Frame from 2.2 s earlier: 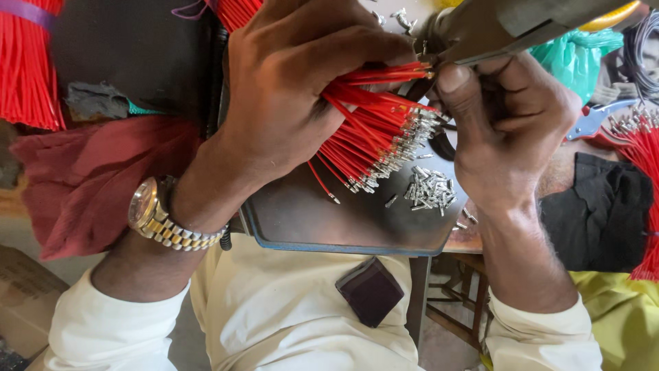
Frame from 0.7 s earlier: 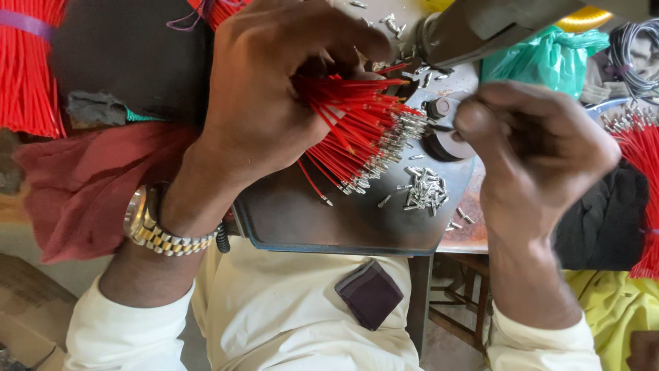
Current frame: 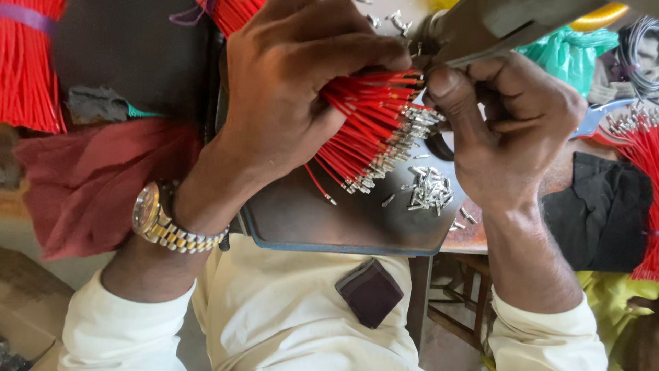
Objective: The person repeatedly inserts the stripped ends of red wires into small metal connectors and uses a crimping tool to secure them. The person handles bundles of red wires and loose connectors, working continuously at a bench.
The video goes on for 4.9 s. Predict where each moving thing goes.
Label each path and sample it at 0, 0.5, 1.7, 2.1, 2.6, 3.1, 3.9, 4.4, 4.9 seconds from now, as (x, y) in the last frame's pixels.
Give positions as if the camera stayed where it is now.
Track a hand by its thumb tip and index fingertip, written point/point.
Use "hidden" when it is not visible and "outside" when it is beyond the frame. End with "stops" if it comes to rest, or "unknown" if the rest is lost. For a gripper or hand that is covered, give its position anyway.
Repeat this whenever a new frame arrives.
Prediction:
bundle of red wires with metal connectors: (360, 118) (334, 123) (362, 118) (363, 117) (346, 120) (351, 121) (358, 119) (357, 117) (301, 67)
left hand: (357, 73)/(386, 59) (355, 132)/(360, 111) (354, 72)/(379, 58) (372, 72)/(390, 53) (349, 85)/(365, 55) (367, 71)/(340, 63) (352, 76)/(383, 59) (368, 97)/(379, 75) (347, 51)/(335, 26)
right hand: (445, 74)/(450, 74) (428, 176)/(421, 159) (441, 74)/(449, 73) (439, 70)/(450, 79) (405, 178)/(418, 178) (408, 186)/(405, 173) (439, 71)/(442, 74) (457, 103)/(463, 105) (291, 123)/(286, 114)

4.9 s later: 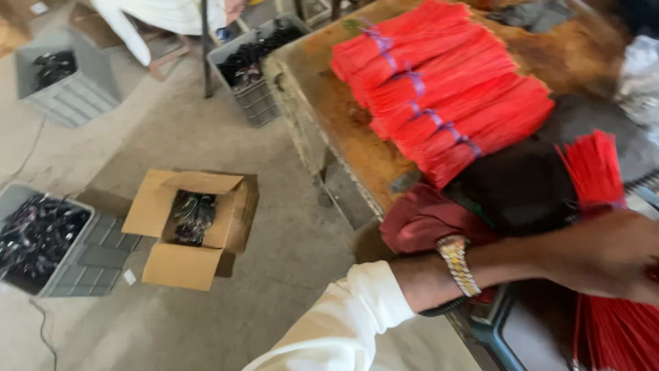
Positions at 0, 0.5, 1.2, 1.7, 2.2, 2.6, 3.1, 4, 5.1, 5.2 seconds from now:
bundle of red wires with metal connectors: (618, 289) (637, 319) outside outside outside outside outside outside outside outside

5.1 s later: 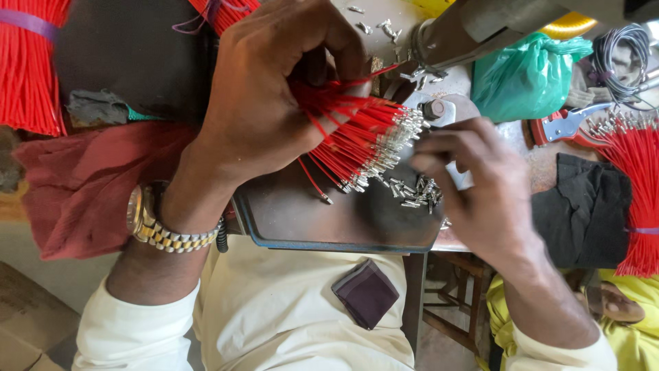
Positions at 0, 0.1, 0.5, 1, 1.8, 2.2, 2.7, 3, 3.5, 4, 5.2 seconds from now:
left hand: (359, 84)/(336, 80) (366, 82)/(336, 77) (362, 77)/(376, 71) (348, 76)/(378, 60) (358, 77)/(357, 60) (358, 78)/(353, 69) (354, 80)/(376, 58) (359, 81)/(377, 57) (348, 84)/(358, 67) (357, 80)/(338, 71) (358, 97)/(372, 80)
right hand: (424, 154)/(429, 146) (452, 130)/(458, 122) (438, 77)/(444, 80) (427, 73)/(437, 80) (433, 158)/(444, 151) (462, 106)/(467, 93) (425, 79)/(436, 85) (428, 78)/(435, 94) (412, 171)/(427, 161) (458, 103)/(467, 90) (436, 89)/(437, 93)

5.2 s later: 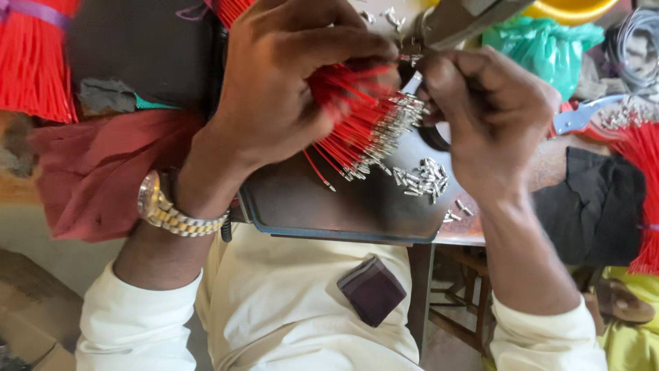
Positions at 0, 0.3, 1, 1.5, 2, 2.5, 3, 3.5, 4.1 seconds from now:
bundle of red wires with metal connectors: (352, 111) (338, 111) (351, 109) (355, 112) (352, 108) (331, 89) (349, 102) (353, 111) (328, 100)
left hand: (361, 81)/(375, 63) (345, 101)/(358, 84) (366, 60)/(356, 45) (357, 62)/(381, 45) (367, 85)/(376, 60) (367, 57)/(358, 23) (362, 62)/(380, 36) (367, 56)/(389, 39) (346, 117)/(359, 98)
right hand: (440, 75)/(442, 79) (400, 166)/(404, 151) (454, 82)/(458, 73) (431, 58)/(442, 70) (432, 82)/(440, 91) (416, 171)/(399, 155) (460, 92)/(463, 73) (426, 68)/(436, 74) (434, 152)/(428, 133)

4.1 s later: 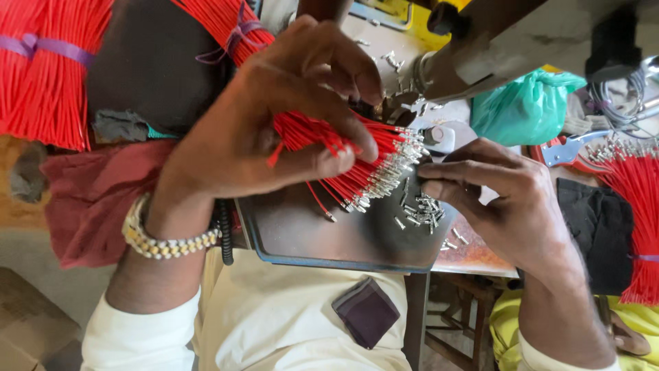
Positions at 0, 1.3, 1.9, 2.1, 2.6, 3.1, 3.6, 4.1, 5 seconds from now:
bundle of red wires with metal connectors: (335, 144) (358, 151) (330, 140) (340, 147) (353, 151) (358, 151) (355, 153) (346, 150) (354, 152)
left hand: (351, 159)/(363, 144) (380, 107)/(394, 92) (355, 167)/(355, 148) (365, 119)/(367, 95) (384, 111)/(367, 95) (388, 108)/(395, 93) (394, 123)/(392, 105) (364, 108)/(374, 77) (376, 109)/(361, 99)
right hand: (431, 186)/(425, 168) (428, 109)/(442, 117) (413, 192)/(422, 180) (400, 203)/(411, 193) (460, 140)/(468, 130) (425, 105)/(434, 107) (432, 123)/(436, 128) (411, 201)/(406, 185) (423, 198)/(420, 183)

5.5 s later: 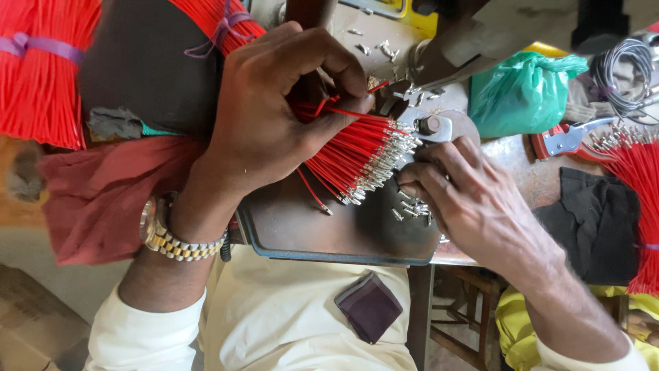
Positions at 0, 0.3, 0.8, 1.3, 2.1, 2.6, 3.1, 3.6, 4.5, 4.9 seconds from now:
bundle of red wires with metal connectors: (345, 142) (339, 138) (348, 147) (349, 146) (343, 143) (349, 147) (350, 148) (331, 135) (347, 144) (345, 144)
left hand: (363, 100)/(348, 90) (375, 99)/(353, 87) (370, 102)/(376, 81) (372, 100)/(376, 88) (375, 88)/(371, 64) (373, 102)/(375, 88) (370, 95)/(373, 85) (329, 188)/(327, 141) (372, 104)/(367, 86) (370, 100)/(371, 86)
right hand: (421, 197)/(417, 173) (459, 138)/(480, 127) (432, 99)/(440, 101) (424, 95)/(434, 101) (434, 151)/(440, 143) (434, 96)/(440, 98) (424, 93)/(433, 102) (418, 196)/(417, 180) (446, 100)/(448, 98) (424, 92)/(433, 90)

